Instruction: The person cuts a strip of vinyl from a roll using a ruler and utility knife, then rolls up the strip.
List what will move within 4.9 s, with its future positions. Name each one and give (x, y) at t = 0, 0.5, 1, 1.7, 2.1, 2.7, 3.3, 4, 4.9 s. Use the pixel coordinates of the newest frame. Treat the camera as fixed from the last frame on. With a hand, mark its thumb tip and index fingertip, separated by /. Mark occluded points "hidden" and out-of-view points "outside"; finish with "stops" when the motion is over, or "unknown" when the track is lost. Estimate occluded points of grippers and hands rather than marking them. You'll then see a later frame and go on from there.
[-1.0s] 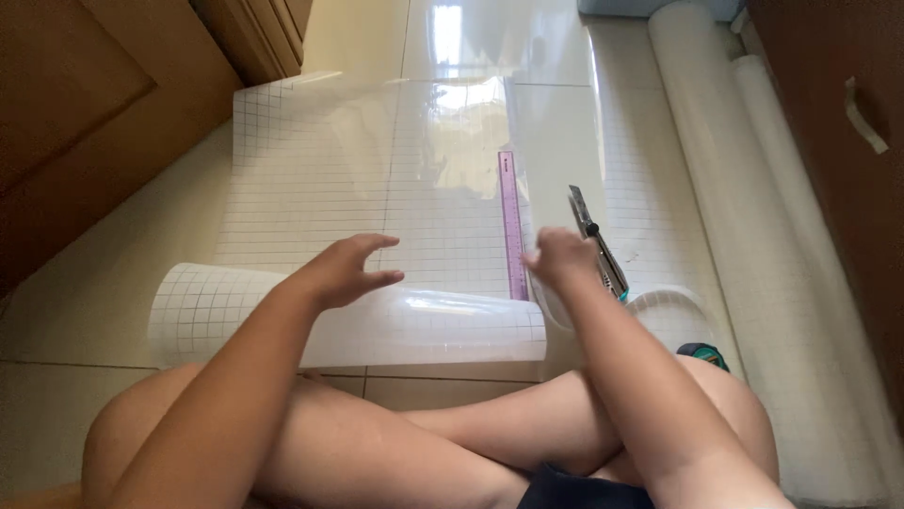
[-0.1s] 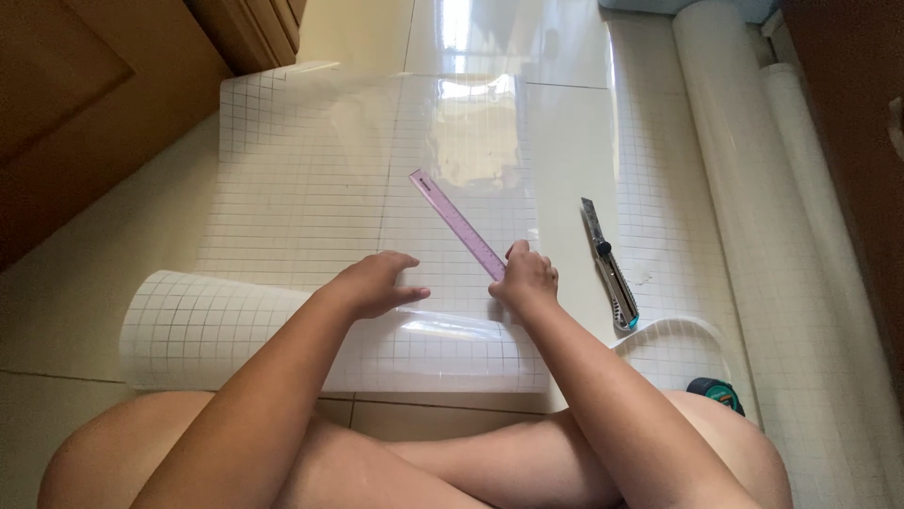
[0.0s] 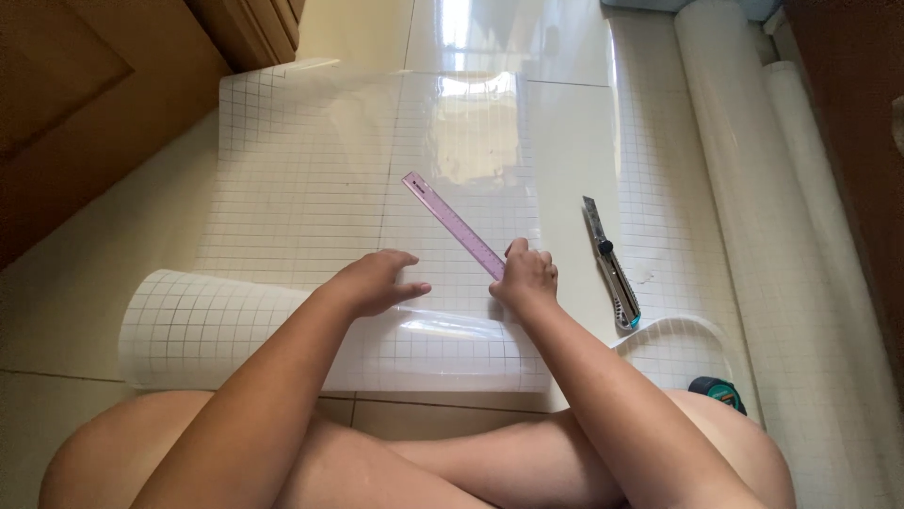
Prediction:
pink plastic ruler: (458, 228) (452, 228) (665, 256) stops
curled clear vinyl sheet with grid lines: (364, 247) (362, 247) (361, 250) (354, 270) (352, 261) (364, 222) (364, 205) (352, 269) (355, 277)
thin vinyl offcut strip: (657, 324) (657, 324) (657, 324) (657, 324) (657, 324) (657, 324) (631, 340) (612, 362) (649, 356)
left hand: (422, 286)/(412, 261) (427, 291)/(415, 266) (419, 292)/(403, 268) (347, 350)/(313, 326) (355, 346)/(351, 279) (359, 265)/(364, 240) (362, 293)/(384, 231) (341, 342)/(368, 311) (409, 327)/(397, 265)
right hand: (498, 285)/(511, 261) (500, 287)/(502, 252) (665, 298)/(671, 296) (483, 397)/(474, 339) (467, 368)/(469, 310) (477, 330)/(455, 290) (529, 316)/(561, 293) (605, 370)/(610, 366) (490, 385)/(453, 305)

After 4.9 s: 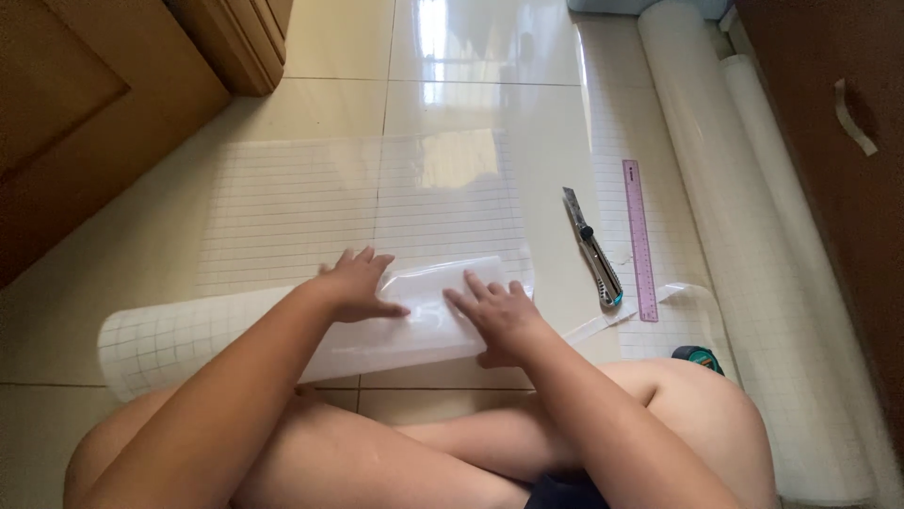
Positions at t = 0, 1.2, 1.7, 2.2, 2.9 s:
curled clear vinyl sheet with grid lines: (353, 269) (383, 283) (382, 283) (387, 282) (379, 288)
left hand: (407, 312)/(392, 257) (281, 244)/(213, 228) (222, 265)/(180, 280) (235, 273)/(190, 277) (231, 300)/(189, 294)
right hand: (486, 362)/(447, 290) (474, 326)/(488, 290) (493, 330)/(511, 312) (506, 303)/(537, 310) (520, 300)/(532, 304)

